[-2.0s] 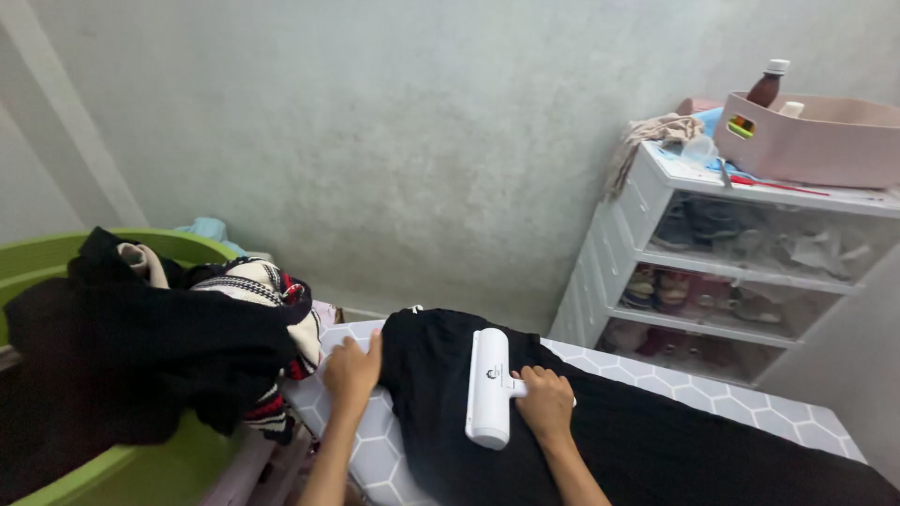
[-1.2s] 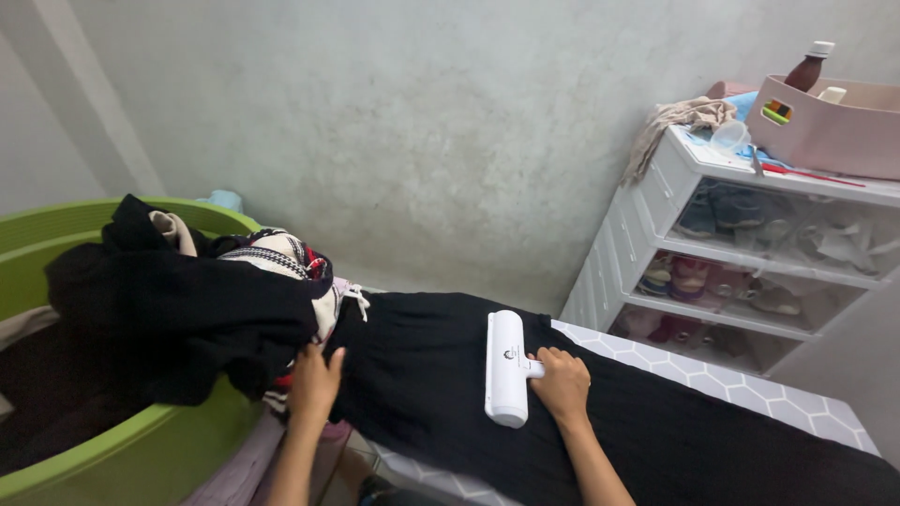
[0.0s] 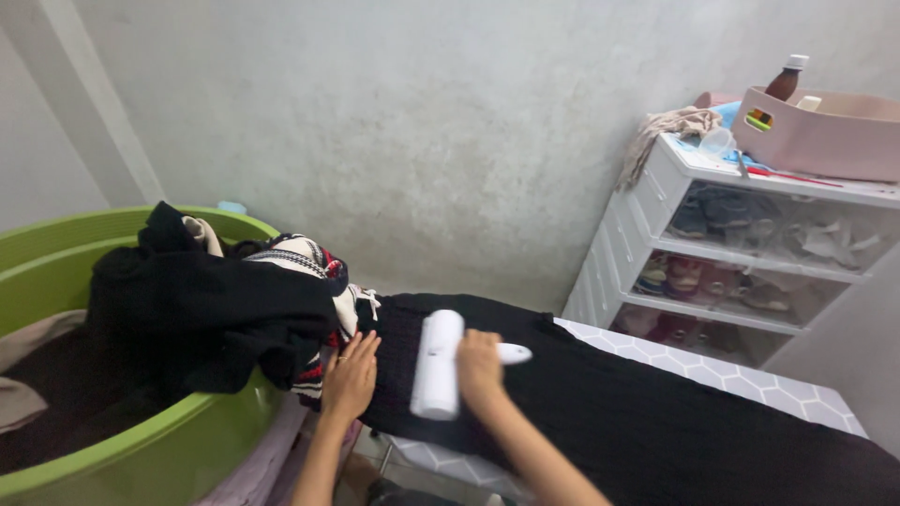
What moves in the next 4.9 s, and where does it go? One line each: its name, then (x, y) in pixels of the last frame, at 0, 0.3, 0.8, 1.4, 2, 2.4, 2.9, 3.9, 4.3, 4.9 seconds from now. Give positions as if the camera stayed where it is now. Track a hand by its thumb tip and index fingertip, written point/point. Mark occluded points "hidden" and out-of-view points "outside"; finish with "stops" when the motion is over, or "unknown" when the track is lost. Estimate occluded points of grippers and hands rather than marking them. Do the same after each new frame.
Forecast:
white lint roller: (443, 363) (588, 405) (415, 343) (607, 372) (486, 375) (628, 409) (465, 383) (588, 415) (725, 461) (619, 418)
left hand: (375, 358)/(376, 337) (368, 357)/(369, 332) (389, 356)/(387, 330) (389, 355)/(386, 331) (382, 363)/(386, 338) (393, 369)/(385, 341) (380, 373)/(384, 342) (495, 395)/(492, 365) (496, 394)/(491, 363) (503, 390)/(497, 361)
right hand: (466, 353)/(469, 352) (611, 397)/(611, 395) (437, 327)/(438, 327) (630, 365)/(632, 360) (506, 360)/(507, 361) (652, 401)/(651, 397) (486, 372)/(486, 372) (611, 405)/(609, 404) (755, 458)/(750, 452) (642, 414)/(641, 413)

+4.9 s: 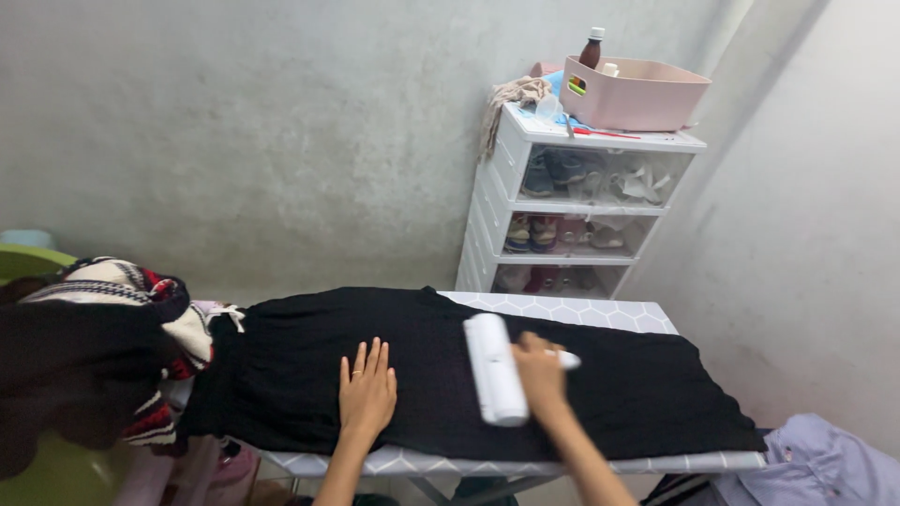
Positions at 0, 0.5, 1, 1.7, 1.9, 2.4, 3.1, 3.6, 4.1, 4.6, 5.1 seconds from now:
white lint roller: (499, 368) (478, 344) (557, 351) (451, 363) (557, 373) (498, 387) (647, 406) (643, 409) (643, 409) (606, 394) (532, 385)
black drawstring pants: (443, 375) (443, 375) (443, 375) (443, 375) (443, 375) (443, 375) (443, 375) (443, 375) (454, 372) (453, 363) (399, 375)
left hand: (392, 372)/(382, 345) (411, 355)/(400, 329) (406, 356)/(397, 331) (402, 366)/(397, 340) (402, 370)/(396, 343) (422, 388)/(414, 359) (469, 424)/(459, 381) (470, 443)/(497, 409) (465, 456)/(488, 404) (401, 385)/(431, 358) (322, 418)/(330, 377)
right hand: (517, 360)/(517, 359) (497, 329)/(498, 326) (575, 344)/(575, 344) (468, 349)/(466, 350) (576, 366)/(576, 368) (512, 376)/(514, 375) (662, 406)/(658, 397) (660, 409)/(656, 399) (662, 411)/(658, 400) (625, 395)/(623, 388) (550, 384)/(545, 376)

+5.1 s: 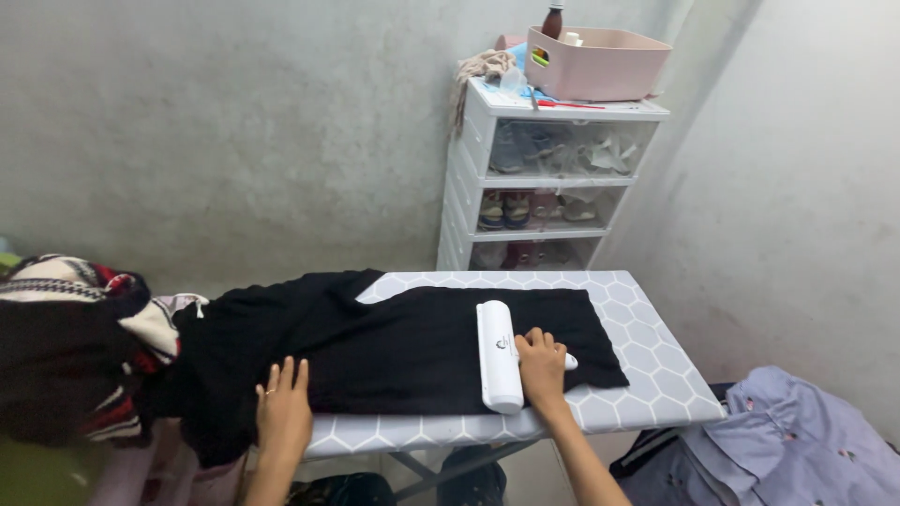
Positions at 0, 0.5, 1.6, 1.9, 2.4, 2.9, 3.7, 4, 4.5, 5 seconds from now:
white lint roller: (503, 356) (463, 323) (477, 323) (472, 317) (458, 320) (433, 331) (507, 338) (429, 361) (599, 347) (482, 335)
black drawstring pants: (368, 354) (379, 344) (377, 337) stops
left hand: (298, 402)/(304, 362) (352, 333)/(334, 341) (360, 342)/(346, 317) (345, 350)/(334, 325) (337, 352)/(329, 327) (338, 350)/(331, 325) (368, 358)/(362, 328) (389, 362)/(379, 334) (390, 360)/(378, 332) (436, 337)/(427, 312)
right hand: (520, 353)/(516, 346) (481, 313)/(479, 311) (499, 318)/(496, 312) (492, 308)/(490, 304) (470, 308)/(472, 308) (446, 315)/(448, 314) (521, 325)/(519, 325) (448, 345)/(444, 343) (618, 339)/(612, 335) (497, 321)/(495, 320)

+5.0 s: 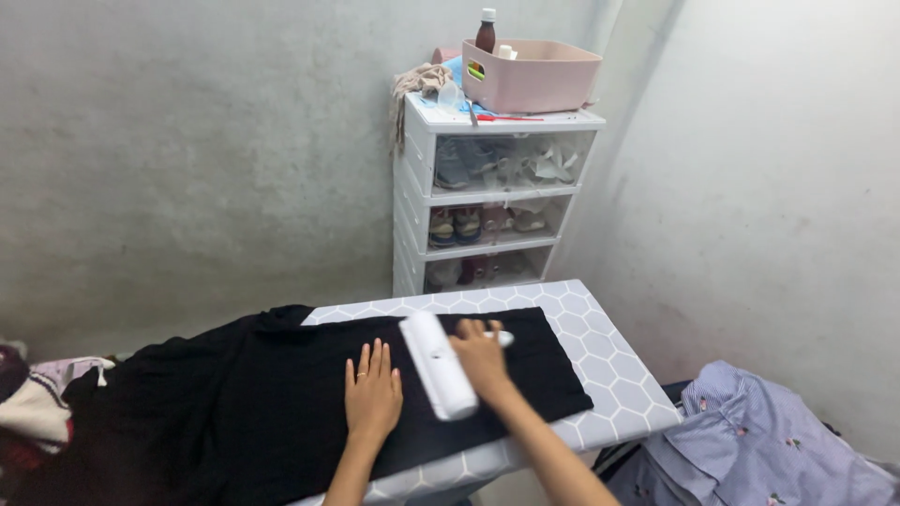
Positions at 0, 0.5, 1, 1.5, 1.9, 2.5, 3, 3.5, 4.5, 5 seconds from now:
white lint roller: (443, 364) (551, 337) (491, 349) (543, 343) (590, 359) (616, 386) (467, 371) (561, 338) (447, 388) (610, 392)
left hand: (395, 372)/(383, 345) (395, 372)/(382, 346) (394, 375)/(382, 348) (397, 375)/(386, 348) (395, 374)/(384, 347) (395, 380)/(382, 353) (427, 367)/(418, 341) (423, 369)/(412, 343) (414, 375)/(406, 347) (413, 374)/(405, 345)
right hand: (458, 347)/(455, 347) (568, 326)/(562, 324) (500, 336)/(500, 334) (561, 330)/(556, 330) (609, 347)/(606, 348) (633, 373)/(627, 370) (485, 352)/(482, 351) (582, 328)/(576, 326) (468, 369)/(467, 367) (633, 388)/(626, 384)

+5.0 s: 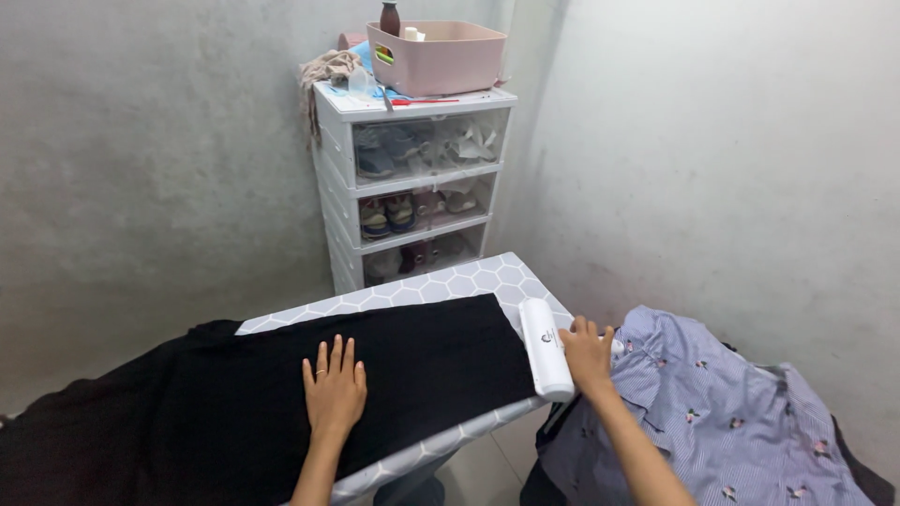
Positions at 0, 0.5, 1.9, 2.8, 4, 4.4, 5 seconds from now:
white lint roller: (550, 349) (393, 373) (487, 341) (454, 319) (470, 288) (405, 282) (416, 275)
left hand: (360, 366)/(348, 340) (353, 372)/(341, 347) (262, 420)/(244, 393) (276, 393)/(257, 369) (422, 366)/(362, 334) (436, 385)/(359, 352) (437, 389)/(361, 353)
right hand: (569, 341)/(563, 339) (406, 352)/(404, 352) (499, 334)/(493, 328) (469, 306)/(467, 303) (473, 318)/(475, 288) (413, 300)/(404, 272) (423, 296)/(415, 265)

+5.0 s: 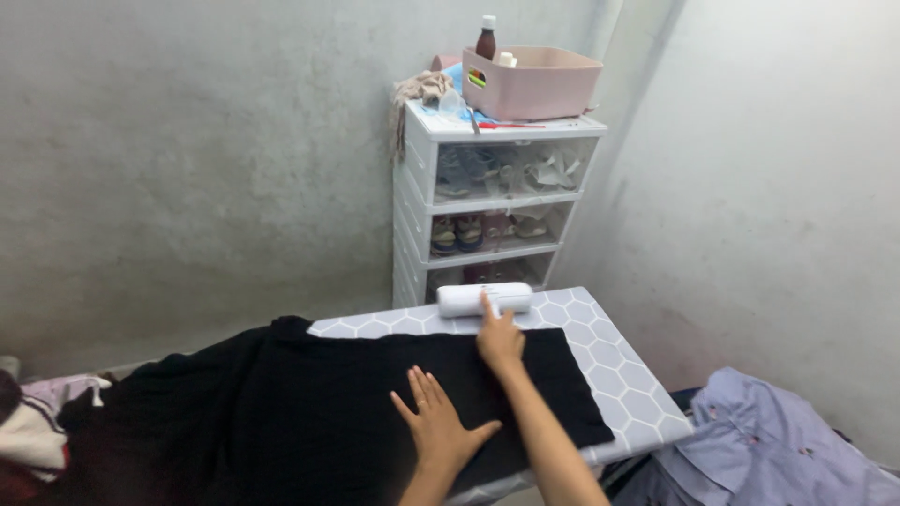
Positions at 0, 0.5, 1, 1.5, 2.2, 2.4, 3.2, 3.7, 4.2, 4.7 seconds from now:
white lint roller: (485, 302) (573, 306) stops
black drawstring pants: (323, 413) (326, 417) (277, 430) (225, 418) (206, 423) (211, 416) (317, 386) (322, 367) (312, 394) (344, 405)
left hand: (498, 427)/(424, 376) (468, 402)/(457, 398) (407, 477)/(406, 477) (315, 332)/(310, 319) (275, 439)/(286, 423) (281, 437)/(294, 411) (339, 456)/(337, 412) (399, 337)/(390, 323) (320, 336)/(310, 330) (342, 341)/(333, 313)
right hand: (489, 324)/(484, 291) (525, 334)/(534, 310) (340, 392)/(338, 362) (340, 389)/(330, 396) (382, 290)/(375, 286) (442, 272)/(432, 268) (556, 337)/(564, 306) (507, 315)/(503, 310) (526, 349)/(528, 351) (572, 334)/(584, 328)

